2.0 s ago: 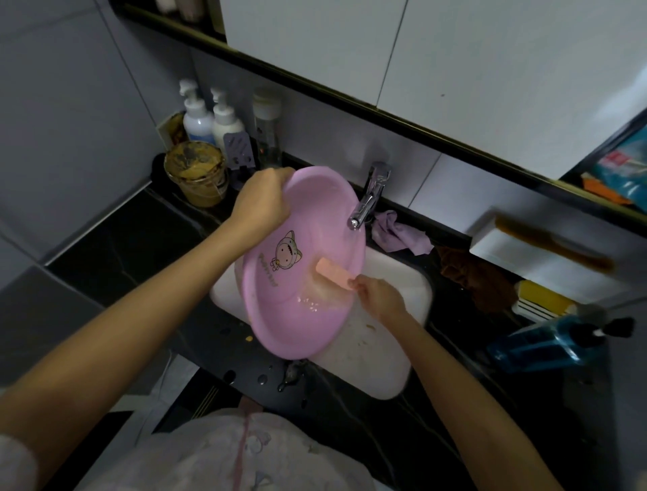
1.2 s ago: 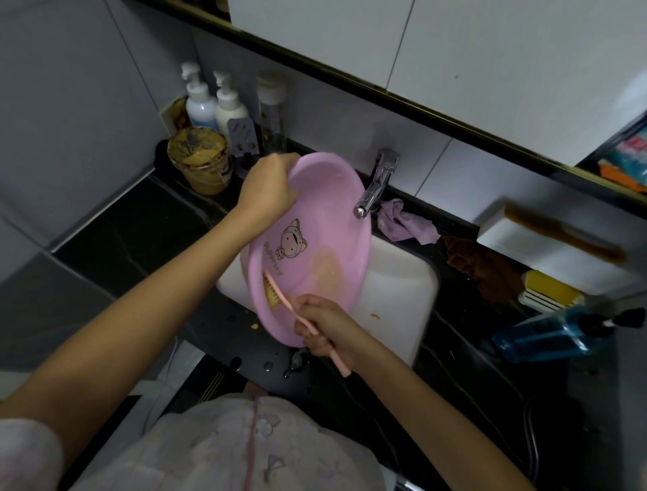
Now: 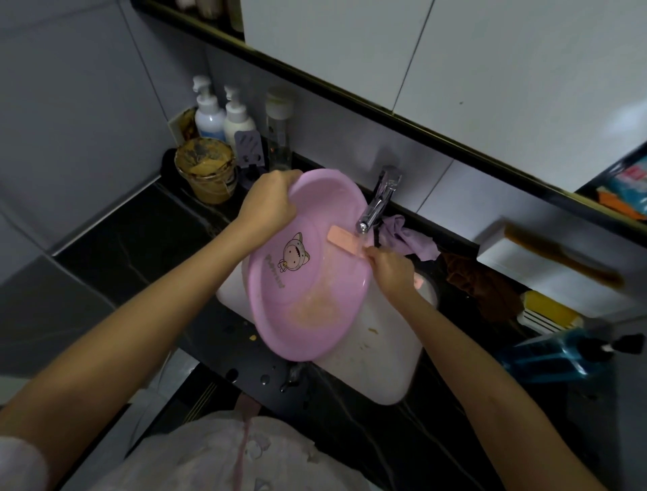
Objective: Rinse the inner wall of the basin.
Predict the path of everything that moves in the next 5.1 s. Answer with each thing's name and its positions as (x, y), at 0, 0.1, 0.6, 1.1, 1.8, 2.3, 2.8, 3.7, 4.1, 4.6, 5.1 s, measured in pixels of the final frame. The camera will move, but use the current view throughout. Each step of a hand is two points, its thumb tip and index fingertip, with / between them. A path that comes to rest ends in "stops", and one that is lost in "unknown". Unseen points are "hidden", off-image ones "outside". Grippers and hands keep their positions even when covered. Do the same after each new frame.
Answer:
pink plastic basin: (307, 265) (308, 265) (303, 266) (297, 270) (356, 314) (370, 320) (367, 298) (387, 270) (380, 291) (346, 306) (313, 293)
pink scrub brush: (364, 252) (365, 267) (318, 336) (367, 313) (492, 316) (480, 285) (473, 276) (427, 228) (467, 251) (442, 315) (402, 348)
left hand: (283, 201)/(306, 180) (280, 202)/(303, 179) (265, 206)/(289, 183) (251, 220)/(268, 195) (292, 282)/(298, 280) (330, 309)/(345, 281) (339, 314)/(351, 312) (336, 294)/(345, 297) (353, 317)/(359, 312) (276, 305)/(282, 300) (277, 231)/(279, 224)
right hand: (371, 257)/(368, 254) (373, 271)/(369, 268) (319, 336)/(318, 335) (357, 324)/(368, 325) (447, 322)/(453, 310) (441, 300)/(445, 280) (437, 291)/(441, 269) (422, 249)/(431, 199) (433, 271)/(450, 243) (411, 320)/(448, 300) (383, 346)/(389, 349)

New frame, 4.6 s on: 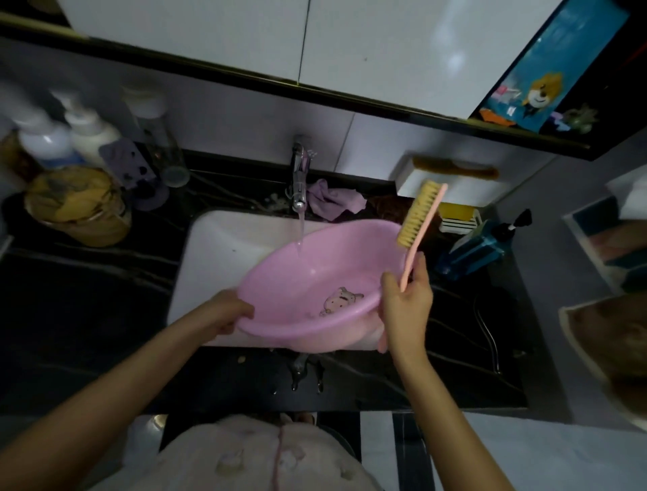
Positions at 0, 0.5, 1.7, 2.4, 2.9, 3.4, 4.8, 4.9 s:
pink plastic basin: (323, 286) (284, 289) (270, 277) stops
pink scrub brush: (410, 258) (378, 296) (321, 280) (307, 285) (341, 311) (291, 261) (304, 267) (298, 258)
left hand: (251, 317)/(253, 310) (220, 246)/(217, 237) (216, 239)/(203, 216) (220, 240)/(201, 209) (221, 241)/(199, 208) (215, 247)/(205, 223) (213, 256)/(195, 225) (211, 258)/(194, 229)
right hand: (388, 274)/(409, 243) (363, 303)/(366, 302) (317, 273)/(325, 277) (295, 288)/(306, 290) (340, 312)/(312, 322) (281, 256)/(297, 270) (302, 268)/(309, 274) (298, 259)/(303, 268)

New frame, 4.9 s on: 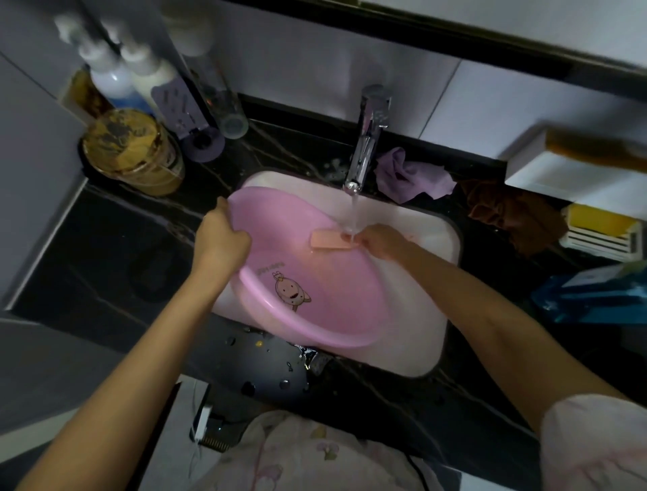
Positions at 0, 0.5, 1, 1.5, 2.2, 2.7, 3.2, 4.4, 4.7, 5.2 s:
pink plastic basin: (305, 268) (304, 270) (328, 292) (316, 274) (310, 270) (310, 272) (311, 272) (322, 282) (334, 285) (298, 266)
pink scrub brush: (351, 241) (350, 267) (383, 279) (366, 317) (353, 246) (343, 244) (367, 316) (380, 264) (376, 260) (355, 311)
left hand: (239, 234)/(229, 197) (237, 237)/(229, 203) (245, 253)/(251, 226) (260, 243)/(240, 203) (242, 228)/(246, 217) (239, 230)/(240, 217) (247, 225)/(243, 205) (249, 242)/(252, 232) (264, 235)/(245, 206) (241, 219)/(229, 193)
right hand: (350, 243)/(354, 253) (341, 264)/(349, 269) (392, 289)/(392, 259) (361, 318)/(378, 306) (342, 242)/(359, 256) (337, 241)/(350, 249) (384, 313)/(363, 317) (387, 279)/(377, 250) (388, 279)/(376, 242) (358, 319)/(352, 318)

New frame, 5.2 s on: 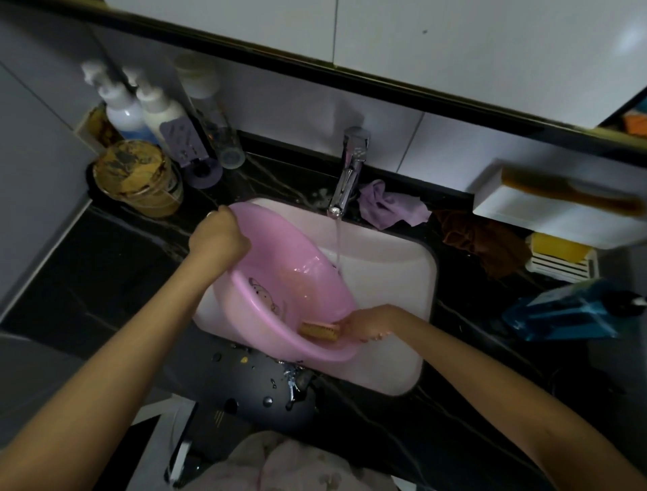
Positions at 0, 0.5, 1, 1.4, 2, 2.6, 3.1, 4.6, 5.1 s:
pink plastic basin: (284, 283) (286, 284) (286, 284) (288, 285) (295, 286) (297, 292) (333, 307) (360, 311) (358, 311)
pink scrub brush: (339, 330) (332, 270) (314, 241) (333, 274) (341, 273) (369, 286) (417, 251) (487, 294) (484, 299)
left hand: (233, 238)/(224, 215) (232, 239)/(226, 209) (231, 241)/(222, 208) (229, 242)/(220, 205) (233, 245)/(227, 220) (224, 262)/(223, 249) (256, 307)/(262, 278) (353, 289)/(368, 269) (328, 274)/(353, 259)
right hand: (341, 337)/(336, 337) (327, 269)/(343, 272) (317, 264)/(312, 245) (325, 270)/(335, 276) (344, 276)/(348, 277) (363, 294)/(382, 287) (411, 269)/(416, 263) (450, 307)/(448, 295) (450, 315)/(446, 296)

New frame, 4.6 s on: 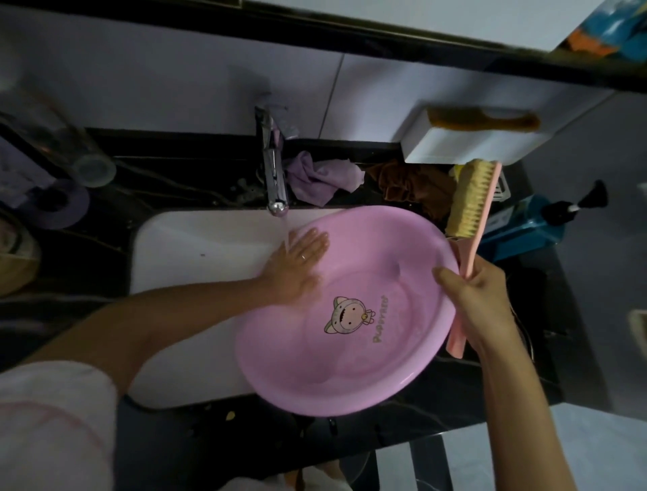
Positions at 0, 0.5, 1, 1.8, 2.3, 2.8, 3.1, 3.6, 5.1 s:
pink plastic basin: (347, 310) (346, 311) (345, 310) (347, 308) (346, 310) (347, 312) (347, 312) (345, 311) (242, 315)
pink scrub brush: (469, 248) (469, 254) (467, 253) (466, 255) (463, 257) (464, 258) (466, 261) (461, 267) (294, 285)
left hand: (314, 278)/(319, 251) (281, 272)/(301, 247) (403, 366)/(422, 325) (278, 315)/(295, 293) (307, 346)/(304, 311) (367, 323)/(381, 291) (324, 289)/(337, 271) (307, 262)/(322, 248) (146, 285)/(146, 273)
right hand: (436, 271)/(432, 262) (437, 279)/(434, 265) (436, 278)/(434, 266) (432, 276)/(434, 270) (431, 277)/(429, 267) (428, 277)/(425, 269) (434, 283)/(428, 269) (432, 286)/(429, 266) (304, 292)/(281, 266)

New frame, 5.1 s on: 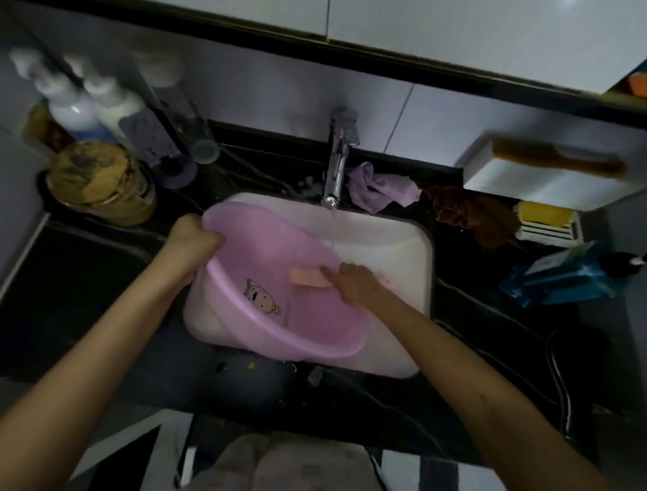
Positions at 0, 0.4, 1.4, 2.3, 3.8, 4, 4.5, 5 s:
pink plastic basin: (281, 283) (285, 282) (285, 280) (286, 285) (416, 267) (414, 276) (406, 271) (407, 274)
pink scrub brush: (332, 278) (329, 265) (347, 329) (332, 278) (538, 317) (517, 338) (493, 342) (497, 260)
left hand: (218, 239)/(220, 231) (225, 237)/(221, 222) (229, 237)/(221, 223) (216, 253)/(207, 241) (353, 257)/(338, 230) (372, 308)/(365, 271) (379, 334)/(393, 312) (338, 304)/(328, 266)
right hand: (339, 286)/(325, 259) (320, 268)/(335, 267) (332, 328)/(325, 340) (339, 281)/(327, 267) (469, 318)/(486, 299) (456, 328)/(470, 308) (450, 331)/(480, 319) (485, 255)/(517, 234)

